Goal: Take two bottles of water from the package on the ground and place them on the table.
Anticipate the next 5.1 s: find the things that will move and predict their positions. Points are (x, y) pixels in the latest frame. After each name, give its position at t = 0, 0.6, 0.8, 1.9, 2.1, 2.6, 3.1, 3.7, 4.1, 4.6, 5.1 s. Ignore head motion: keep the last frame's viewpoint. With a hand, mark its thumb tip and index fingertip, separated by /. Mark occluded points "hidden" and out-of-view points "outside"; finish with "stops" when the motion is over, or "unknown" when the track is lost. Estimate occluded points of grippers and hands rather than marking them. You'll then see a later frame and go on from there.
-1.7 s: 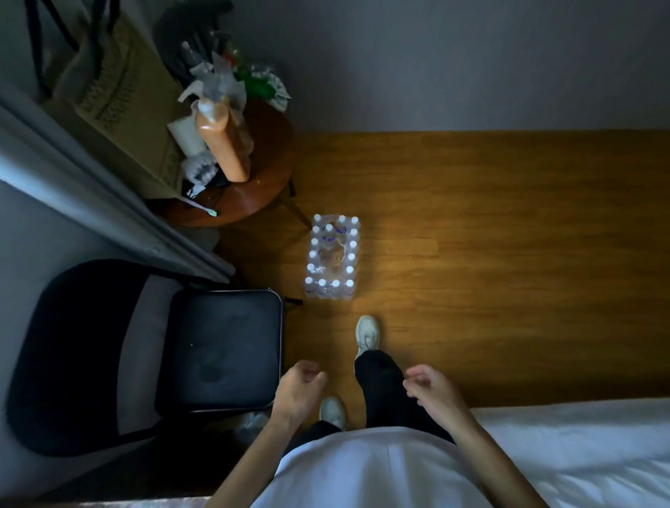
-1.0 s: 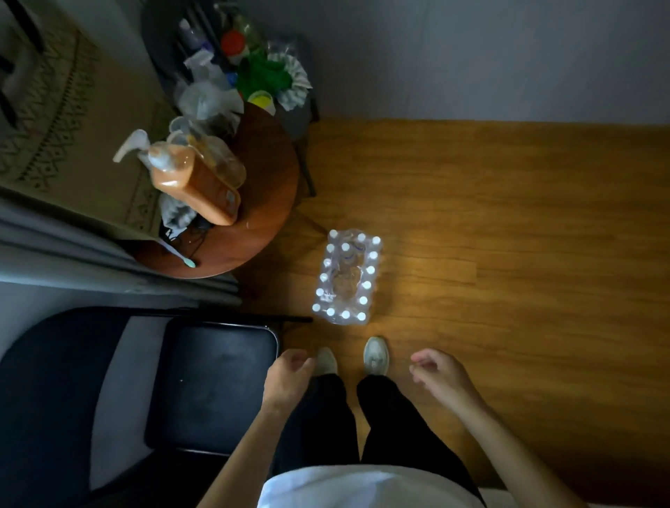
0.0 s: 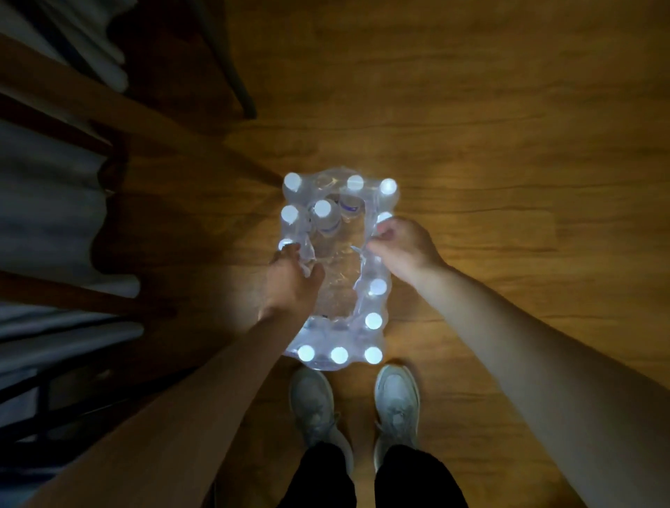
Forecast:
clear water bottle with blue label and white cap: (326, 218) (327, 216) (325, 217) (323, 237) (322, 242) (313, 285) hidden hidden hidden hidden hidden
clear water bottle with blue label and white cap: (352, 197) (353, 196) (350, 196) (347, 218) (352, 230) (389, 260) hidden hidden hidden hidden hidden
left hand: (319, 263)/(303, 249) (328, 221)/(323, 199) (324, 218)/(322, 201) (318, 238)/(321, 223) (325, 250)/(318, 241) (331, 306)/(314, 269) unknown
right hand: (366, 244)/(373, 242) (339, 210)/(353, 194) (330, 208)/(346, 188) (345, 223)/(354, 209) (343, 233)/(354, 222) (363, 281)/(388, 242) unknown

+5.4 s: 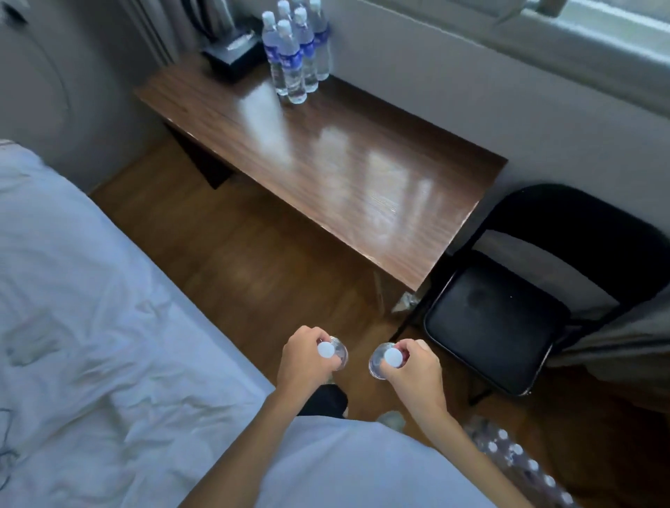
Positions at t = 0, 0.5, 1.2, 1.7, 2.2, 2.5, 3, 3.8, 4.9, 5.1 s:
clear water bottle with blue label and white cap: (332, 353) (244, 301) (173, 216) (145, 165) (142, 108) (166, 81) (196, 79) (216, 108) (225, 107) (225, 108)
clear water bottle with blue label and white cap: (386, 360) (290, 283) (202, 186) (175, 148) (157, 108) (174, 85) (211, 90) (229, 111) (241, 118) (232, 114)
left hand: (338, 359)/(331, 345) (255, 306)/(243, 295) (182, 217)/(170, 215) (153, 166)/(143, 161) (146, 114)/(141, 105) (166, 88)/(164, 78) (200, 82)/(197, 72) (213, 124)/(217, 97) (224, 122)/(222, 109) (223, 122)/(225, 109)
right hand: (379, 359)/(390, 349) (283, 287)/(293, 276) (199, 191)/(203, 182) (169, 152)/(177, 144) (153, 111)/(164, 105) (172, 87)/(181, 82) (209, 85)/(220, 87) (221, 118)/(249, 105) (226, 127)/(239, 118) (217, 123)/(233, 114)

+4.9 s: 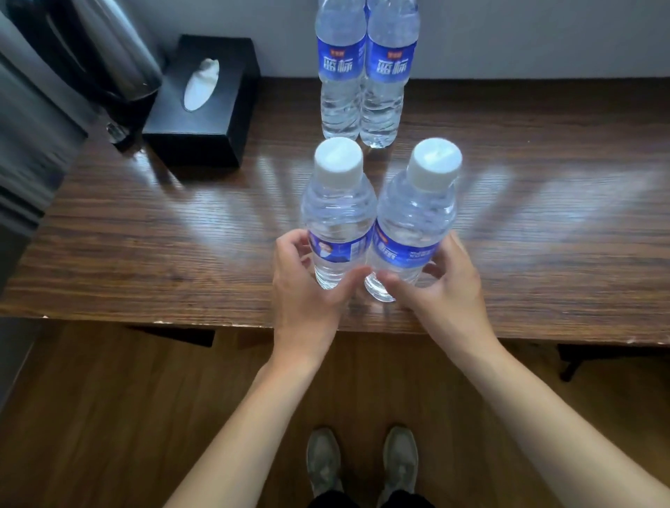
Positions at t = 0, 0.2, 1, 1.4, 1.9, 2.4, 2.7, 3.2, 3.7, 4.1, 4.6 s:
clear water bottle with blue label and white cap: (339, 228) (339, 230) (336, 219) (338, 218) (338, 214) (335, 213) (334, 212) (339, 172) (343, 132) (342, 111) (340, 104)
clear water bottle with blue label and white cap: (410, 230) (410, 235) (408, 228) (411, 226) (409, 225) (408, 216) (407, 216) (406, 174) (402, 140) (398, 120) (395, 110)
left hand: (375, 264)/(318, 236) (369, 267)/(325, 230) (357, 268)/(326, 232) (373, 266)/(313, 243) (365, 269)/(316, 238) (368, 265)/(327, 243) (367, 266)/(322, 243) (366, 229)/(329, 209) (365, 185)/(333, 172) (365, 161)/(337, 146) (362, 154)/(335, 137)
right hand: (375, 272)/(398, 234) (379, 282)/(399, 234) (369, 282)/(398, 239) (375, 289)/(409, 253) (378, 288)/(403, 249) (377, 278)/(406, 238) (365, 279)/(410, 248) (372, 244)/(402, 230) (371, 203)/(395, 189) (370, 178)/(392, 164) (367, 165)/(393, 154)

